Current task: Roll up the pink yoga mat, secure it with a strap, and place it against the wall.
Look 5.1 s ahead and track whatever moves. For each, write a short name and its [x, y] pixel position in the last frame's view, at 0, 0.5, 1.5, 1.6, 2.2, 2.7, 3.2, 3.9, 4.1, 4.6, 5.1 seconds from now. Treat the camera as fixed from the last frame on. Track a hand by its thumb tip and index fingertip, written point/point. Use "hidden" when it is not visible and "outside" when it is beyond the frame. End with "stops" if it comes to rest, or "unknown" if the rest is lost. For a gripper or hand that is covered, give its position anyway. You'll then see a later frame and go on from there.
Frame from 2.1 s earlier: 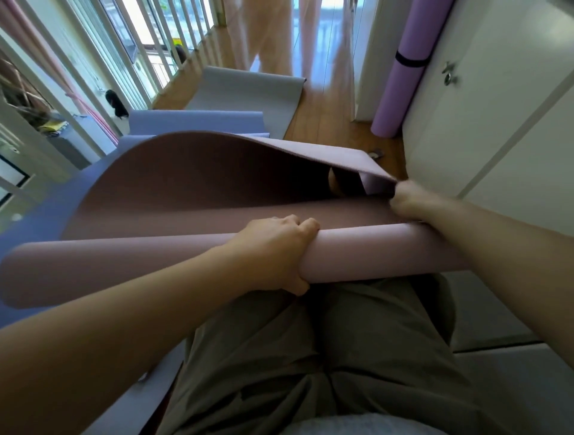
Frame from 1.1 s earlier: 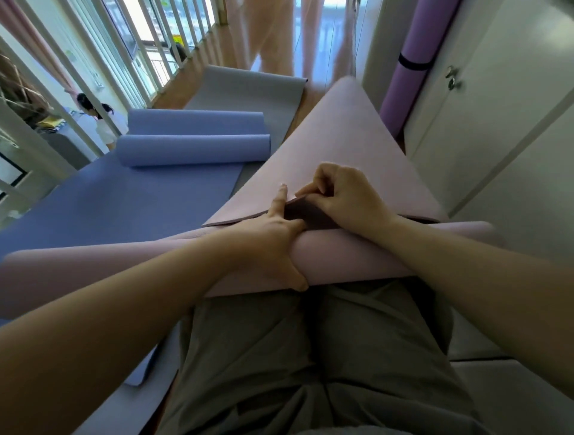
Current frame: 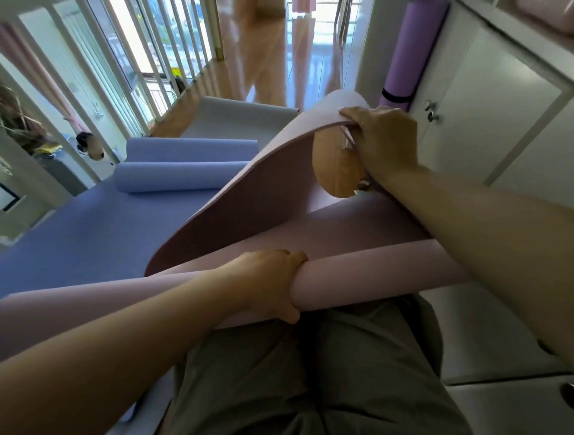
pink yoga mat: [314, 269] [311, 276] [315, 273] [312, 275] [306, 282] [300, 316] [299, 306] [292, 281] [294, 275] [330, 308] [318, 306]
left hand: [300, 316]/[310, 267] [299, 315]/[311, 255] [304, 309]/[310, 258] [303, 310]/[311, 256] [297, 311]/[301, 256] [292, 346]/[301, 278] [295, 339]/[287, 282] [278, 310]/[279, 257] [275, 300]/[282, 241] [307, 322]/[322, 267] [313, 335]/[317, 273]
right hand: [344, 115]/[342, 103] [281, 208]/[277, 209] [364, 177]/[357, 156] [319, 177]/[317, 147] [316, 317]/[297, 259] [315, 351]/[297, 297] [317, 347]/[295, 275] [303, 303]/[289, 253] [306, 304]/[292, 256] [341, 340]/[327, 282] [326, 347]/[310, 266]

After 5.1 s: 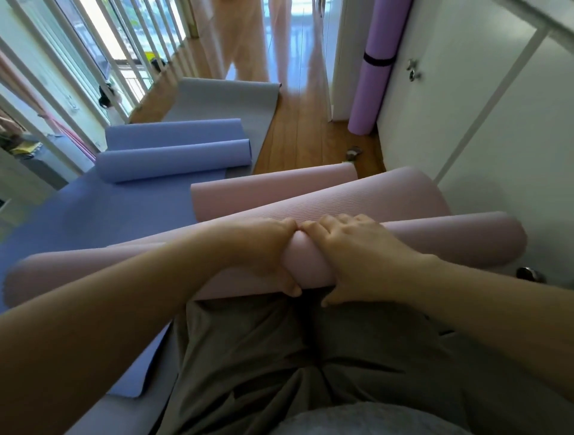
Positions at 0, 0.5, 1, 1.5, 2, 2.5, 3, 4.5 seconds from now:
pink yoga mat: [305, 260] [294, 245] [285, 187] [307, 285] [300, 267] [299, 248] [296, 235] [301, 232]
left hand: [302, 286]/[303, 231] [294, 271]/[293, 212] [279, 215]/[271, 155] [298, 317]/[297, 251] [295, 299]/[295, 228] [290, 272]/[293, 203] [283, 252]/[288, 192] [302, 256]/[299, 200]
right hand: [315, 296]/[294, 223] [302, 275]/[283, 206] [301, 215]/[286, 167] [322, 327]/[302, 269] [308, 299]/[284, 231] [307, 272]/[286, 209] [307, 257]/[295, 201] [310, 259]/[300, 197]

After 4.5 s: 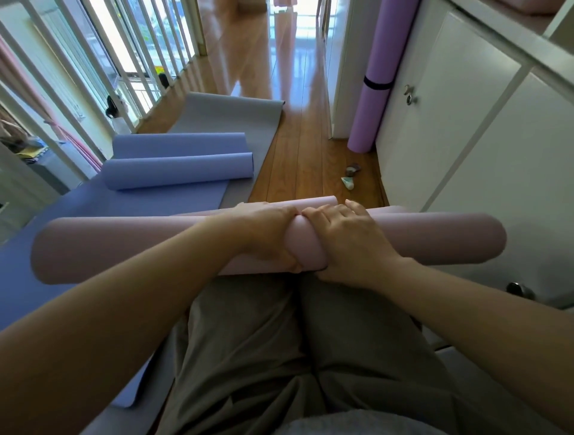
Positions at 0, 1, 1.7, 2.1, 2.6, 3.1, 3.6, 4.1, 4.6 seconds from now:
pink yoga mat: [303, 242] [302, 272] [305, 253] [302, 245] [313, 280] [311, 261] [308, 247] [303, 227] [311, 266]
left hand: [304, 264]/[301, 212] [299, 298]/[301, 239] [296, 275]/[299, 211] [292, 262]/[294, 202] [300, 299]/[303, 231] [308, 284]/[302, 219] [303, 266]/[299, 206] [301, 245]/[294, 203] [319, 293]/[306, 228]
right hand: [310, 267]/[303, 209] [307, 306]/[294, 229] [307, 278]/[292, 213] [299, 267]/[296, 206] [310, 307]/[297, 234] [306, 287]/[299, 215] [301, 270]/[297, 203] [301, 256]/[300, 196] [306, 298]/[295, 229]

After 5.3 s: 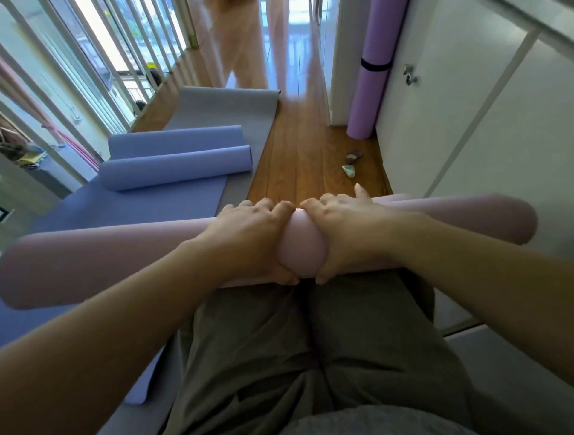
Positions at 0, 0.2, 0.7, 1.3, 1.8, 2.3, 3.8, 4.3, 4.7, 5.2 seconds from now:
pink yoga mat: [301, 244] [298, 237] [293, 225] [308, 262] [301, 236] [301, 221] [299, 231] [305, 234] [295, 229] [290, 224]
left hand: [301, 281]/[295, 208] [298, 262]/[292, 205] [292, 249]/[285, 183] [298, 288]/[304, 211] [297, 257]/[303, 200] [298, 241]/[303, 187] [290, 241]/[295, 194] [303, 257]/[296, 199] [305, 252]/[290, 194] [296, 245]/[287, 183]
right hand: [313, 275]/[296, 205] [310, 268]/[296, 198] [303, 249]/[293, 185] [312, 296]/[295, 219] [308, 274]/[296, 200] [311, 257]/[304, 182] [298, 268]/[294, 189] [308, 273]/[290, 210] [298, 268]/[286, 194] [295, 256]/[286, 184]

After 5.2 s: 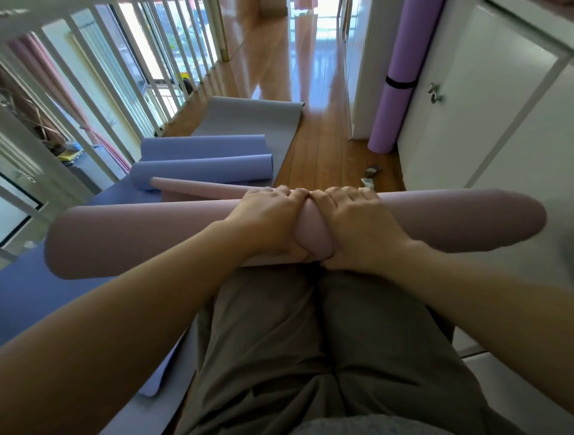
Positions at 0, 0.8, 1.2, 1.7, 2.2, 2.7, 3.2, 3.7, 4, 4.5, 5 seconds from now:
pink yoga mat: [312, 230] [320, 243] [323, 235] [319, 223] [325, 240] [322, 237] [317, 230] [305, 238] [311, 238] [314, 230] [320, 249]
left hand: [317, 250]/[311, 191] [327, 275]/[320, 203] [325, 267]/[320, 189] [313, 249]/[319, 177] [325, 275]/[327, 196] [318, 266]/[324, 195] [309, 266]/[311, 195] [299, 279]/[309, 210] [305, 268]/[315, 200] [308, 266]/[312, 194] [308, 282]/[321, 213]
right hand: [315, 261]/[310, 191] [329, 284]/[316, 199] [328, 266]/[315, 191] [328, 253]/[316, 186] [329, 272]/[319, 207] [309, 200]/[311, 203] [325, 187]/[318, 189] [332, 125]/[315, 117] [338, 131]/[326, 118] [339, 149]/[326, 117] [348, 183]/[343, 137]

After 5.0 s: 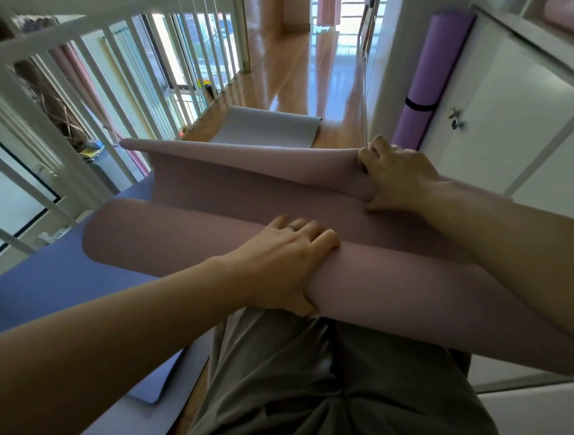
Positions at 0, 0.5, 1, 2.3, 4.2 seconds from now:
pink yoga mat: [336, 274] [336, 265] [338, 272] [332, 267] [307, 65]
left hand: [324, 309]/[341, 239] [329, 296]/[337, 223] [326, 305]/[339, 232] [326, 296]/[337, 229] [269, 49]/[292, 77]
right hand: [367, 208]/[366, 162] [370, 187]/[365, 163] [369, 186]/[355, 177] [365, 171]/[348, 180] [315, 115]/[354, 73]

